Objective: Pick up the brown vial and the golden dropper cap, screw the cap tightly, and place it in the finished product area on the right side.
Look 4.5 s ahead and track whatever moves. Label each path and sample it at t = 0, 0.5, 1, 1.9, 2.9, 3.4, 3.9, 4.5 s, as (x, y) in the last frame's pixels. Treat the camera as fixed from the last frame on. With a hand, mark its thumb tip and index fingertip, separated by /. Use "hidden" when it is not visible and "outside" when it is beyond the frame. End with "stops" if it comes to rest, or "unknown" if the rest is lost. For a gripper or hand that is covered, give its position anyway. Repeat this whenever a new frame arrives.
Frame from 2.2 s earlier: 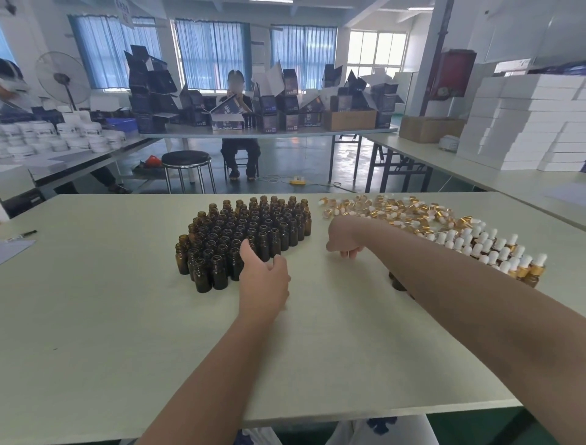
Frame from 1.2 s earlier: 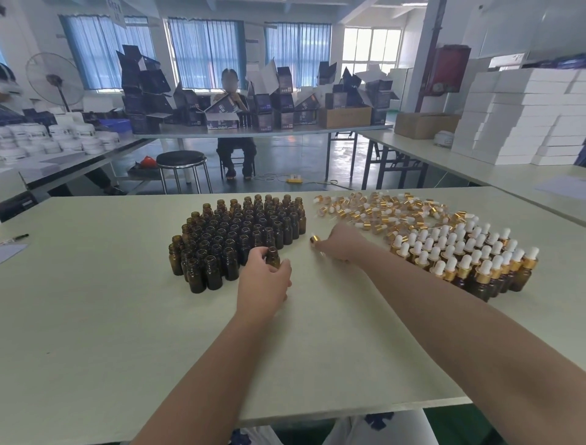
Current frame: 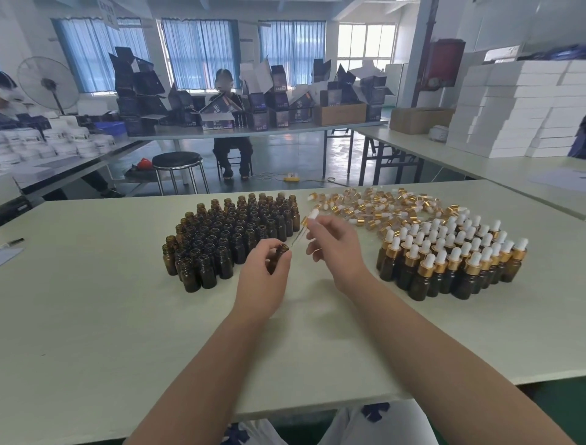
brown glass vial: (277, 256) (279, 258) (279, 258) (280, 265) stops
golden dropper cap: (309, 220) (307, 221) (295, 234) (295, 255) stops
left hand: (288, 250)/(288, 246) (290, 252)/(289, 245) (288, 252)/(290, 246) (297, 262)/(294, 250) (299, 263)/(298, 257) (301, 263)/(297, 253) (302, 264)/(296, 252) (298, 260)/(292, 252)
right hand: (309, 220)/(308, 228) (307, 220)/(304, 225) (295, 232)/(294, 238) (290, 239)/(303, 268) (297, 237)/(310, 263) (300, 242)/(306, 257) (302, 239)/(306, 252) (297, 235)/(304, 253)

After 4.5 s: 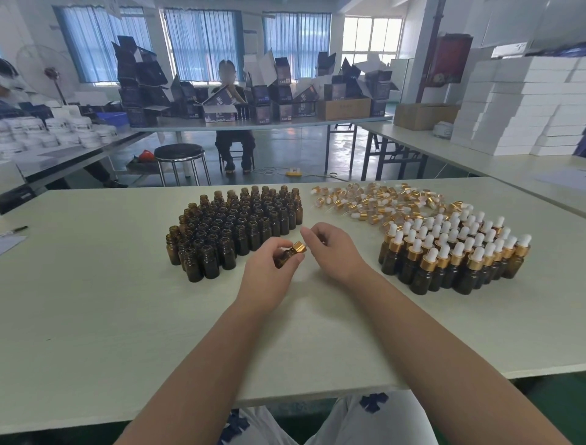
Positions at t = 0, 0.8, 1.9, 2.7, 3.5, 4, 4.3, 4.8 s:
brown glass vial: (285, 257) (389, 256) (385, 251) stops
golden dropper cap: (299, 247) (394, 234) stops
brown glass vial: (227, 254) (227, 254) (227, 254) (227, 254) (242, 241) (256, 241) (279, 244) (287, 249)
golden dropper cap: hidden hidden hidden hidden (338, 166) (285, 220) (320, 238) (315, 237)
left hand: (301, 252)/(295, 244) (293, 243)/(297, 246) (290, 251)/(293, 242) (250, 246)/(214, 222) (256, 247)/(238, 232) (263, 245)/(268, 251) (268, 227)/(270, 252) (295, 251)/(291, 243)
right hand: (300, 227)/(307, 245) (385, 220)/(384, 223) (386, 201)/(378, 202) (385, 226)/(375, 226) (330, 165)/(336, 169) (289, 213)/(291, 231) (296, 223)/(304, 235) (323, 212)/(311, 233)

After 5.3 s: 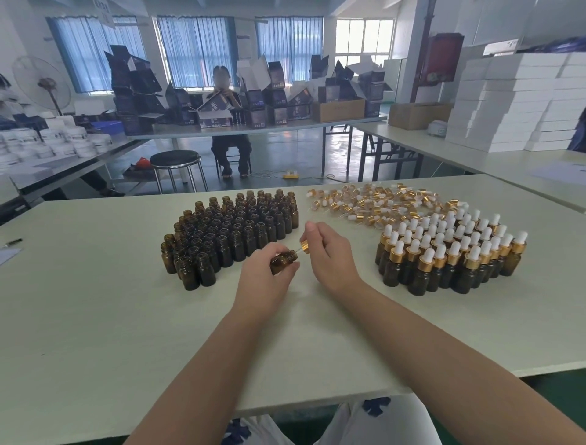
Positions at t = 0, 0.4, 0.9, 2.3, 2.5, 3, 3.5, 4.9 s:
brown glass vial: (283, 261) (283, 264) (281, 261) (282, 262) (283, 264) (282, 262) (286, 258) (400, 283)
golden dropper cap: (305, 246) (298, 255) (298, 248) (297, 253) (298, 254) (296, 254) (302, 246) (406, 263)
left hand: (298, 261)/(294, 254) (303, 266)/(295, 259) (298, 256)/(298, 251) (305, 261)/(296, 258) (305, 261)/(296, 260) (302, 259)/(295, 259) (300, 251)/(305, 255) (285, 245)/(298, 263)
right hand: (310, 220)/(301, 240) (295, 229)/(291, 245) (304, 227)/(295, 245) (305, 232)/(310, 253) (308, 241)/(308, 251) (300, 231)/(309, 257) (304, 233)/(303, 237) (378, 208)/(373, 209)

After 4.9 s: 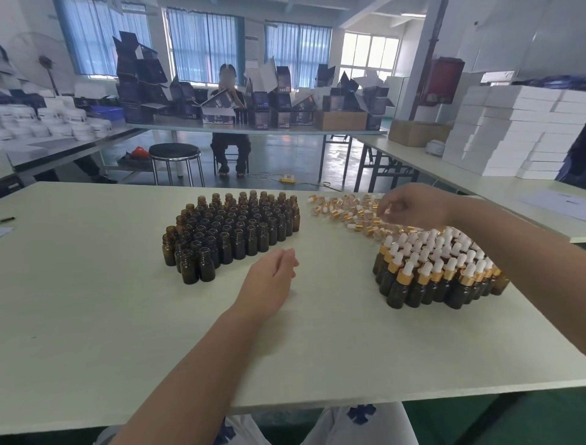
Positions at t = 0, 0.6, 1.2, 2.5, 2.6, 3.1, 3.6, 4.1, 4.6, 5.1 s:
brown glass vial: (206, 266) (206, 266) (210, 261) (270, 257) (270, 257) (265, 253) (277, 251) (279, 255) (285, 248) (278, 251)
golden dropper cap: hidden hidden (372, 205) (300, 243) (297, 241) (305, 237) (292, 245) (289, 253) (306, 243) (300, 249)
left hand: (288, 247)/(299, 267) (246, 238)/(213, 221) (236, 254)/(213, 238) (264, 247)/(281, 251) (268, 251)/(282, 253) (262, 239)/(271, 244) (275, 242)/(286, 239) (277, 247)/(283, 236) (277, 242)/(275, 232) (265, 246)/(271, 243)
right hand: (381, 219)/(376, 220) (385, 234)/(374, 238) (363, 211)/(362, 211) (301, 225)/(289, 239) (300, 229)/(293, 238) (294, 232)/(299, 230) (286, 246)/(285, 238) (281, 259)/(279, 250) (293, 245)/(296, 246) (291, 237)/(291, 258)

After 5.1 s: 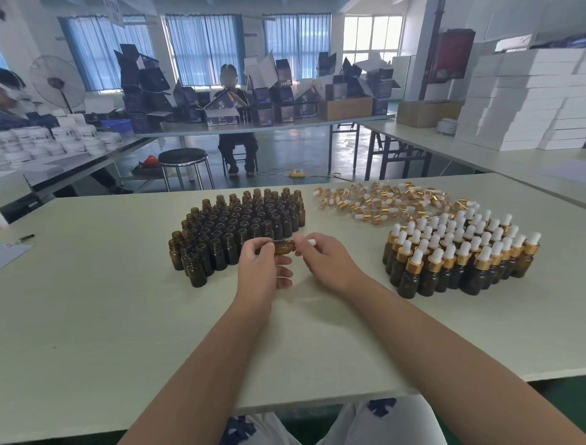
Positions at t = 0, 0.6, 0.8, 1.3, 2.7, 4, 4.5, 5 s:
brown glass vial: (282, 248) (286, 248) (286, 248) (285, 249) (376, 247) (376, 255) stops
golden dropper cap: (303, 244) (301, 243) (299, 244) (297, 242) (380, 228) (381, 236) stops
left hand: (269, 244)/(275, 240) (276, 239)/(277, 244) (275, 239)/(275, 244) (275, 245)/(277, 245) (281, 247)/(294, 257) (287, 253)/(297, 261) (256, 248)/(245, 229) (218, 261)/(187, 250)
right hand: (294, 232)/(295, 253) (307, 231)/(305, 243) (303, 229)/(306, 250) (306, 233)/(304, 241) (375, 217)/(386, 219) (368, 195)/(363, 199) (374, 219)/(359, 213) (380, 224)/(369, 222)

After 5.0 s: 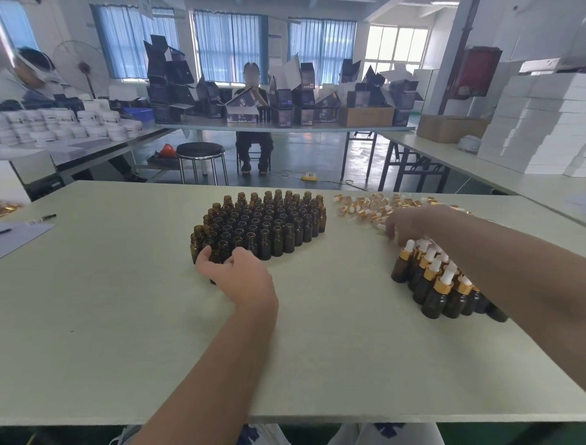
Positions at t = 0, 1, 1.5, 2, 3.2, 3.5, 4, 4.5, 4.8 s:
brown glass vial: (215, 260) (251, 254) (296, 251) (304, 261) (308, 267) (310, 267) (314, 273) stops
golden dropper cap: hidden (397, 174) (339, 205) (328, 253) (322, 258) (324, 258) (329, 267) stops
left hand: (240, 260)/(209, 246) (258, 245)/(249, 244) (307, 242)/(306, 257) (314, 262)/(317, 250) (326, 268)/(328, 253) (330, 267)/(325, 258) (333, 276)/(334, 267) (331, 271)/(329, 263) (334, 273)/(329, 264)
right hand: (403, 238)/(391, 234) (387, 183)/(388, 180) (338, 177)/(333, 198) (329, 244)/(327, 242) (328, 238)/(314, 252) (323, 241)/(327, 249) (329, 233)/(348, 267) (335, 249)/(334, 258) (331, 236)/(345, 267)

